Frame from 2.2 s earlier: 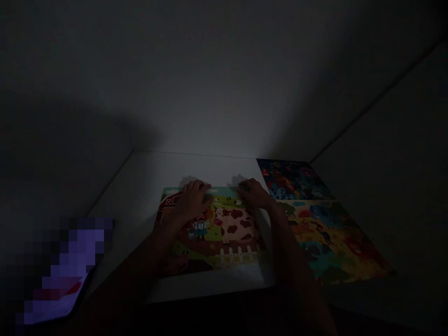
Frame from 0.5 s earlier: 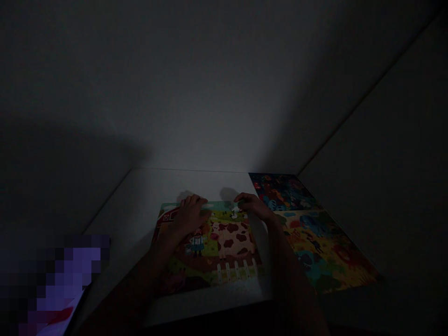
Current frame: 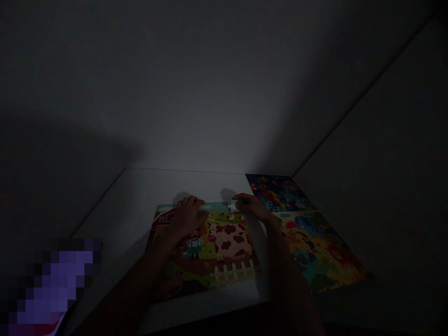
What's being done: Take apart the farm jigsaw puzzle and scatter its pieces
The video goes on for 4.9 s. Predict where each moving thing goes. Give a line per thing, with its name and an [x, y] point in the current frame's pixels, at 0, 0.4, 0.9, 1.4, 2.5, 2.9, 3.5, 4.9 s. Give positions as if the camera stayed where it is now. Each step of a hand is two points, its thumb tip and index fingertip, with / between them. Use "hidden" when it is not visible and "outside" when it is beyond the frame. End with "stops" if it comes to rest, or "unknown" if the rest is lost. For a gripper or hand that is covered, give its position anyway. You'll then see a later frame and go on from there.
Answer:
teal corner puzzle piece: [238, 203] [239, 208] [241, 201] [224, 192] [221, 194] [221, 194] hidden hidden
teal sky puzzle piece with green tab: [221, 207] [221, 207] [221, 207] [221, 207] [223, 207] [222, 205] [226, 195] [221, 195]
right hand: [237, 208]/[233, 200] [239, 213]/[237, 208] [241, 204]/[240, 201] [223, 192]/[221, 187] [222, 213]/[221, 203] [223, 212]/[222, 201] [231, 194]/[232, 189] [224, 193]/[221, 192]

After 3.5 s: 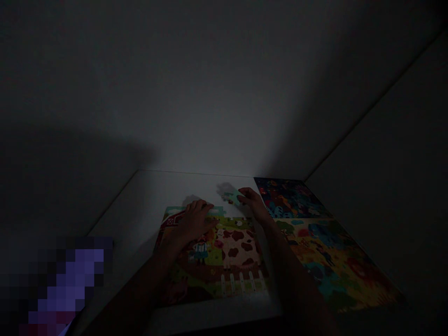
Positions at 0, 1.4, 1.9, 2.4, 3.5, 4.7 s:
teal cloud puzzle piece: [218, 211] [218, 211] [218, 211] [218, 211] [219, 209] [231, 197]
left hand: [215, 220]/[213, 207] [213, 216]/[214, 207] [214, 216]/[214, 206] [213, 215]/[214, 207] [214, 216]/[217, 207] [227, 196]/[229, 193]
right hand: [238, 197]/[239, 192] [231, 196]/[229, 194] unknown

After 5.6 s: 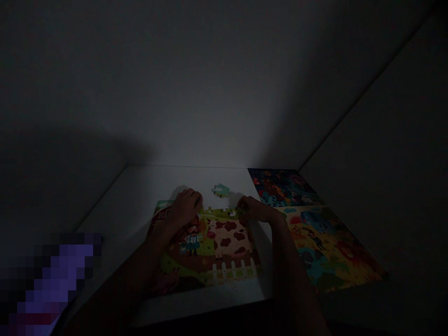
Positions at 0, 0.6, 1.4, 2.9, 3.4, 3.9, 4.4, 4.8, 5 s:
green sheep puzzle piece: [238, 212] [235, 215] [230, 199] [222, 190] [221, 190] [221, 190] [221, 190] hidden hidden
green meadow puzzle piece: [222, 214] [222, 214] [222, 214] [222, 214] [224, 212] [225, 213] [220, 204] [223, 193] [222, 189]
left hand: [200, 200]/[201, 202] [200, 200]/[200, 201] [199, 200]/[200, 201] [221, 224]/[220, 210] [218, 222]/[221, 209] [217, 217]/[222, 210] [213, 204]/[214, 200] [216, 191]/[219, 186] [217, 187]/[221, 183]
right hand: [243, 219]/[238, 208] [241, 217]/[240, 212] [233, 198]/[235, 198] [229, 189]/[226, 187] stops

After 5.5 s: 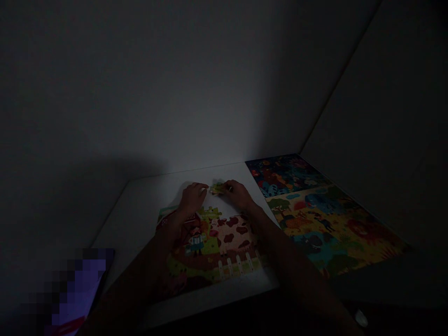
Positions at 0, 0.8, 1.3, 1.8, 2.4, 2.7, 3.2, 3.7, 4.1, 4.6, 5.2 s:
yellow-green puzzle piece: [212, 213] [208, 213] [206, 213] [204, 212] [205, 212] [207, 207] [218, 187] stops
left hand: [204, 190]/[208, 188] [196, 202]/[198, 203] [198, 201]/[199, 202] [198, 201]/[199, 203] [200, 202]/[200, 201] [199, 203]/[200, 202] [199, 201]/[200, 202] [198, 200]/[201, 202] [194, 203]/[201, 199] [194, 205]/[201, 198] [194, 208]/[199, 201]
right hand: [222, 190]/[221, 190] [215, 222]/[213, 210] [214, 221]/[213, 209] [208, 210]/[211, 207] [210, 207]/[208, 205] [211, 201]/[211, 197] [220, 189]/[224, 179] [221, 191]/[222, 180] [222, 190]/[221, 184] [223, 187]/[223, 183] [224, 187]/[223, 183]

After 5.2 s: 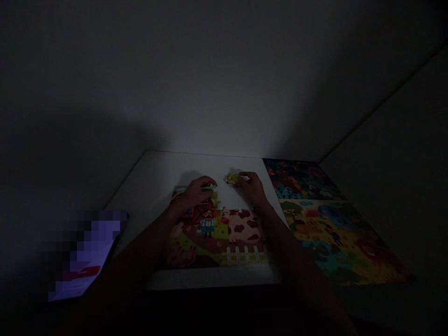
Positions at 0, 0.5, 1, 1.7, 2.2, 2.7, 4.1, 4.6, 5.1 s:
teal and yellow puzzle piece: [208, 188] [208, 185] [209, 181] [207, 181] [210, 184] [215, 184] [233, 176] hidden hidden
red barn and grass puzzle piece: [210, 201] [210, 198] [215, 194] [219, 189] [246, 170] [250, 171] [248, 170] [237, 175] [233, 176]
left hand: [208, 192]/[215, 186] [211, 188]/[212, 184] [211, 179]/[208, 176] [207, 174]/[205, 172] [211, 178]/[209, 176] [218, 177]/[215, 177] [225, 171]/[230, 170] [194, 181]/[200, 181] [198, 182]/[200, 185]
right hand: [240, 178]/[239, 174] [239, 178]/[238, 175] [222, 189]/[224, 191] [223, 191]/[224, 191] [244, 172]/[249, 173] [248, 171]/[254, 169] [248, 171]/[253, 166] [236, 177]/[241, 171] [232, 179]/[239, 174]

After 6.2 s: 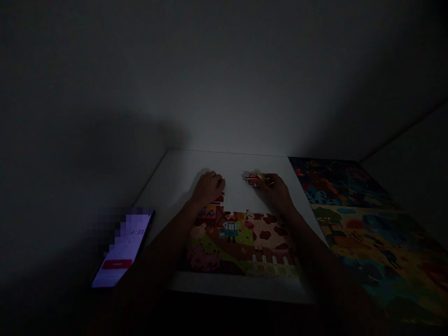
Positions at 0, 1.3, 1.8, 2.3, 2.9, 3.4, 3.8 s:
red barn and grass puzzle piece: [255, 178] [253, 180] [255, 180] [255, 181] [248, 185] stops
right hand: [256, 179]/[262, 177] [259, 177]/[264, 178] [260, 179]/[265, 180] [258, 179]/[265, 177] [250, 185]/[254, 181] [255, 181]/[257, 181] [258, 180]/[259, 178]

